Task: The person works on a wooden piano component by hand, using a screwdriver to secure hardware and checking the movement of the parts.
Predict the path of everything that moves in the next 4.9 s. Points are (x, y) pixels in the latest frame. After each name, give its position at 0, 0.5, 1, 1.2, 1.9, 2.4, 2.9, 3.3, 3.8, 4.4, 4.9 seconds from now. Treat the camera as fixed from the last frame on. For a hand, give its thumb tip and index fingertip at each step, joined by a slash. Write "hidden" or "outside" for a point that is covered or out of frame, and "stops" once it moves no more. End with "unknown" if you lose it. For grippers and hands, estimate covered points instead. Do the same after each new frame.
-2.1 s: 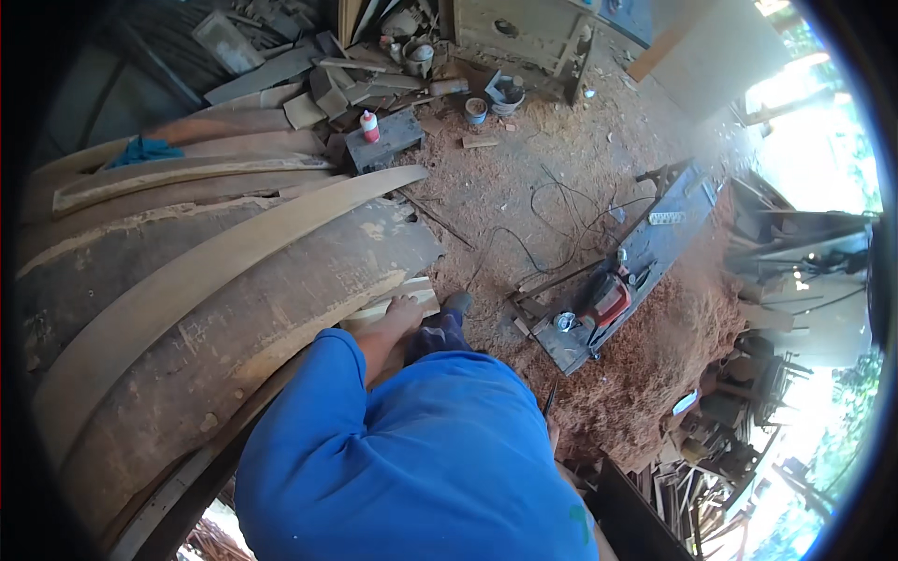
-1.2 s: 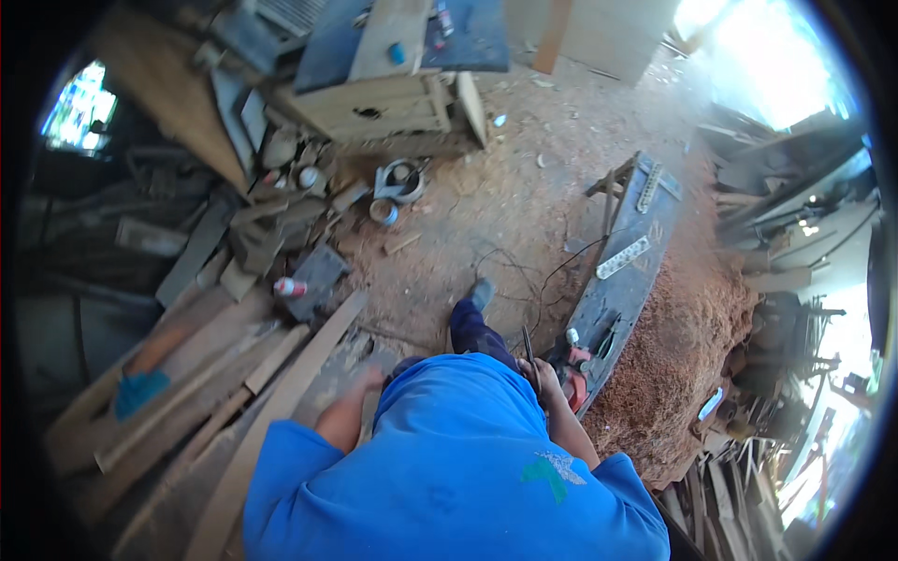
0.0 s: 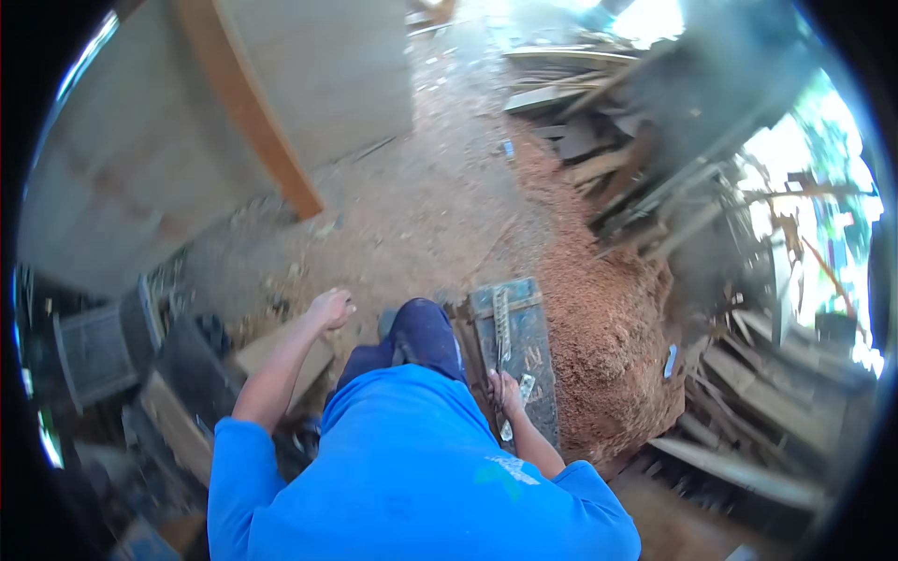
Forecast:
large metal scissors: (497, 386) (524, 329) (526, 329) (547, 324) (608, 306) (676, 240) (690, 182) (693, 173) (685, 168) stops
long black rubber strip: hidden hidden hidden (705, 140) (703, 159) (715, 166) (705, 150) (705, 149) (698, 151) (700, 156) (704, 159)
left hand: (355, 309)/(349, 300) (566, 220)/(562, 219) (689, 191)/(685, 174) (693, 190)/(685, 169) (684, 180)/(679, 182) (691, 162)/(688, 164) (674, 156)/(669, 157) (672, 155)/(669, 155) (670, 150)/(667, 155) (671, 152)/(662, 156) (674, 156)/(667, 160)
right hand: (490, 371)/(491, 386) (512, 328)/(505, 337) (531, 314)/(521, 317) (566, 296)/(557, 299) (599, 294)/(591, 299) (671, 238)/(661, 240) (691, 186)/(672, 194) (692, 173)/(673, 182) (682, 170)/(668, 183) stops

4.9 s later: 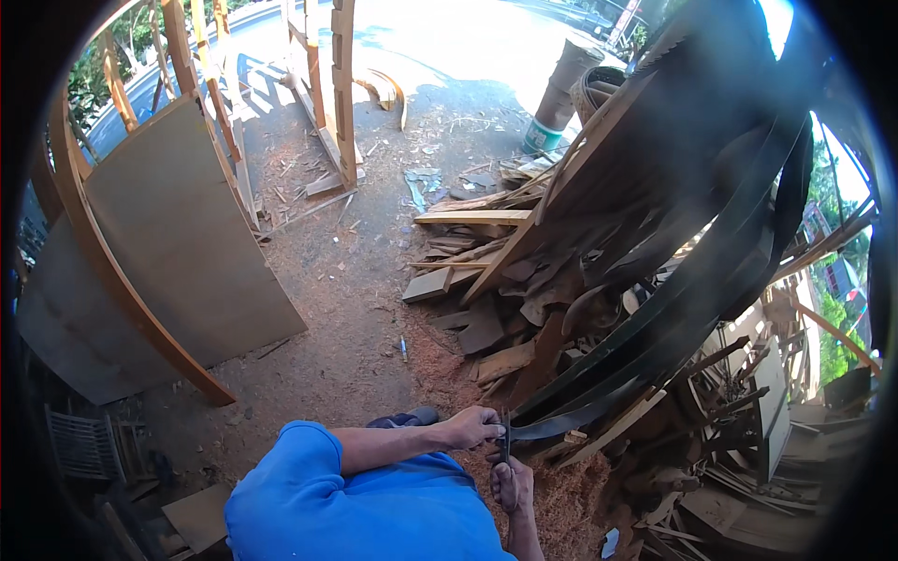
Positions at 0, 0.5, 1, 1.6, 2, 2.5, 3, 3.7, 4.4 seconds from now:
large metal scissors: (507, 447) (500, 450) (470, 453) (280, 514) (202, 520) outside hidden hidden hidden
long black rubber strip: (567, 421) (564, 415) (593, 333) hidden hidden hidden hidden hidden hidden
small black rubber piece: hidden (493, 424) (450, 411) hidden hidden hidden hidden outside outside
left hand: (503, 432)/(494, 436) (491, 421)/(486, 421) (457, 415)/(457, 422) (325, 516)/(324, 512) (202, 511)/(199, 520) outside/(182, 560) outside outside outside
right hand: (501, 464)/(488, 462) (487, 454)/(479, 459) (444, 455)/(455, 462) (287, 508)/(286, 507) (198, 510)/(201, 525) (187, 556)/outside unknown

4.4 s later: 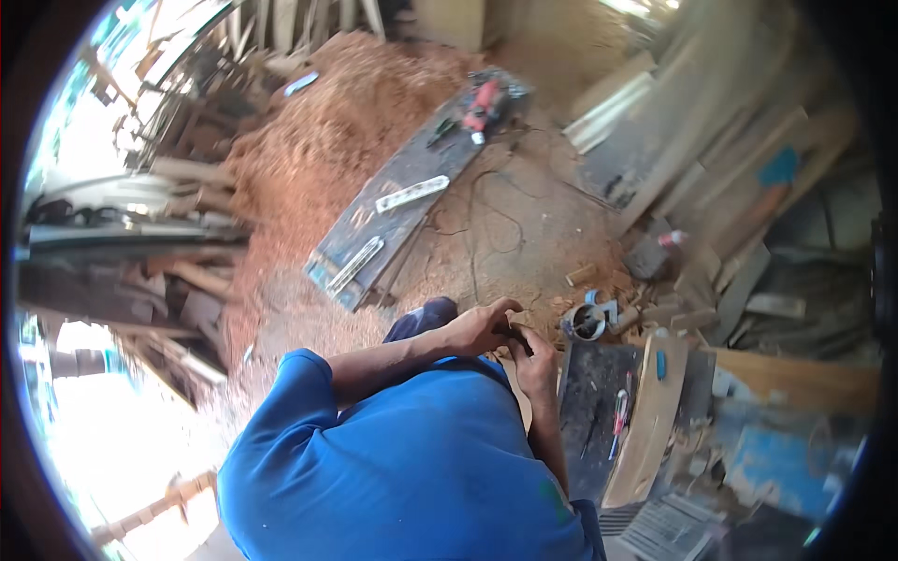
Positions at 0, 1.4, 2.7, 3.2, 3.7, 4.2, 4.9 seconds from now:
small black rubber piece: (516, 335) (422, 196) hidden (385, 244) (387, 250) stops
long metal rail with pegs: (355, 265) (355, 265) (355, 265) (351, 276) (352, 283) stops
left hand: (505, 341)/(515, 309) (419, 198)/(420, 196) (390, 243)/(390, 245) (378, 255)/(370, 254) (383, 258)/(378, 250) stops
right hand: (511, 339)/(515, 325) (419, 192)/(420, 195) (389, 213)/(391, 216) (386, 239)/(387, 240) (389, 248)/(388, 248) (387, 248)/(387, 248) (386, 246)/(379, 247)

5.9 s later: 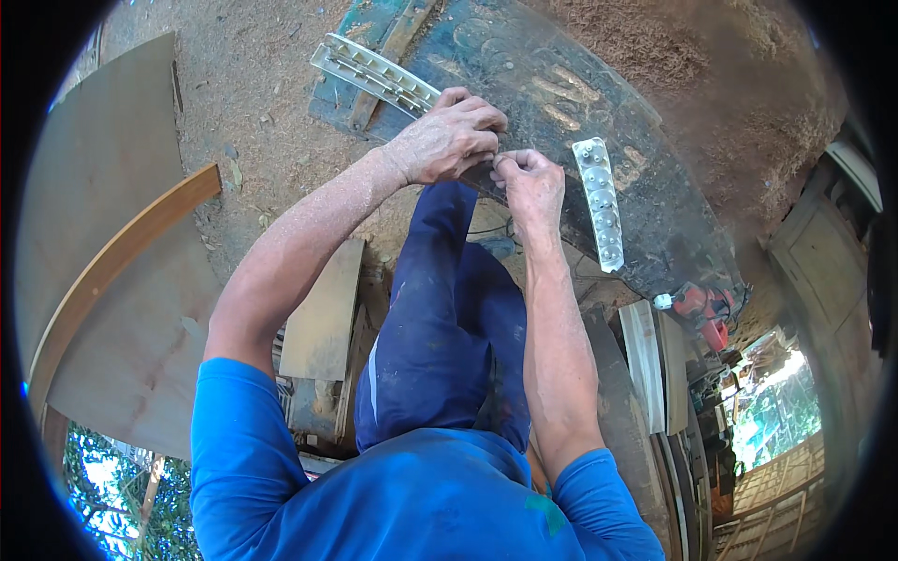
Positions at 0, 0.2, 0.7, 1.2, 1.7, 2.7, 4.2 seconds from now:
long metal rail with pegs: (396, 84) (395, 85) (395, 86) (397, 88) (400, 88) (383, 131) (465, 462)
left hand: (484, 158)/(488, 150) (485, 158)/(489, 149) (483, 160)/(491, 147) (462, 163)/(491, 147) (475, 159)/(486, 142) (473, 151)/(477, 121) (514, 402)/(503, 390)
right hand: (500, 159)/(498, 159) (500, 162)/(502, 161) (499, 157)/(499, 151) (496, 156)/(500, 154) (495, 159)/(501, 154) (490, 147)/(492, 138) (526, 414)/(528, 401)

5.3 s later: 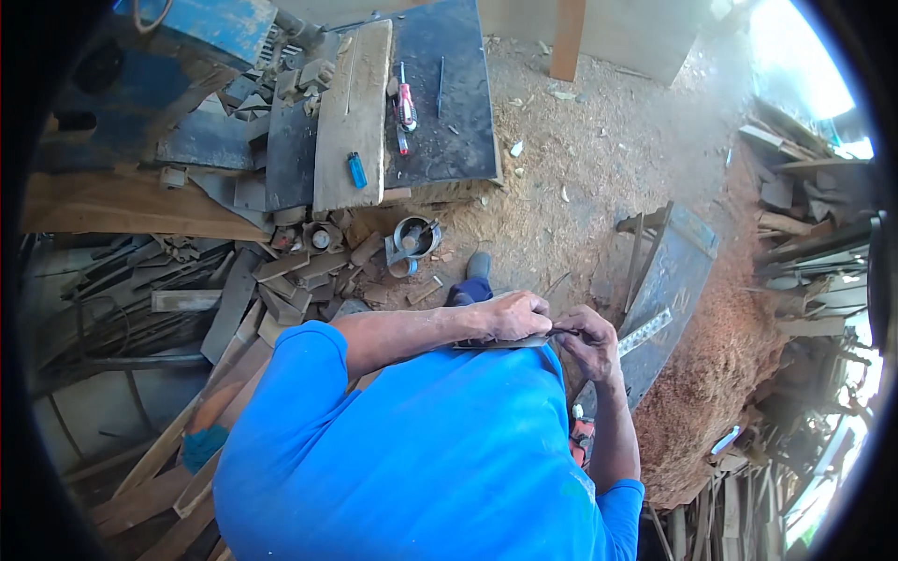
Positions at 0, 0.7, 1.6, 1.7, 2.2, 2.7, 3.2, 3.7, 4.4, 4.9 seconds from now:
small black rubber piece: (556, 331) (494, 320) (516, 337) (514, 333) (521, 326) (527, 319) (536, 325) (538, 330) (532, 323) (534, 315)
long metal rail with pegs: (494, 342) (441, 362) (458, 369) (458, 367) (535, 362) (417, 344) stops
left hand: (543, 328)/(537, 333) (488, 328)/(490, 321) (516, 348)/(524, 322) (514, 343)/(520, 319) (512, 338)/(512, 324) (526, 331)/(523, 312) (526, 332)/(527, 315) (529, 331)/(530, 320) stops
right hand: (557, 342)/(559, 325) (510, 330)/(502, 321) (538, 347)/(525, 331) (535, 349)/(524, 334) (525, 343)/(517, 326) (544, 318)/(539, 312) (545, 323)/(544, 321) stops

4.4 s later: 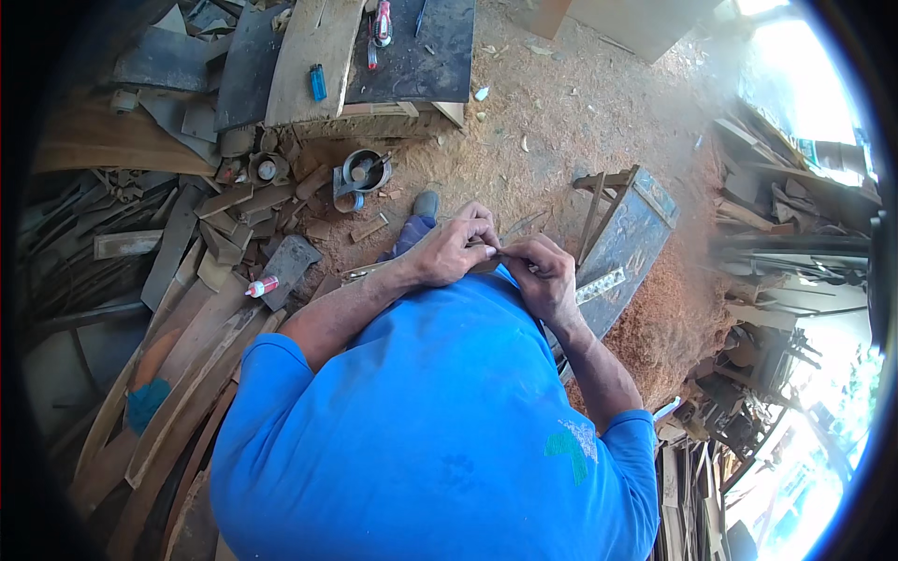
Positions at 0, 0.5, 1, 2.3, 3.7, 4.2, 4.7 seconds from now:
long metal rail with pegs: (370, 271) (375, 267) (385, 268) (404, 271) (404, 281) stops
left hand: (491, 259)/(490, 250) (494, 257)/(491, 250) (497, 264)/(492, 252) (508, 267)/(503, 253) (501, 266)/(504, 259) (503, 276)/(504, 259) (504, 276)/(497, 267)
right hand: (509, 262)/(507, 251) (512, 262)/(509, 252) (516, 268)/(508, 251) (520, 265)/(522, 261) (527, 286)/(515, 268) (524, 276)/(522, 270) (521, 272)/(521, 265)

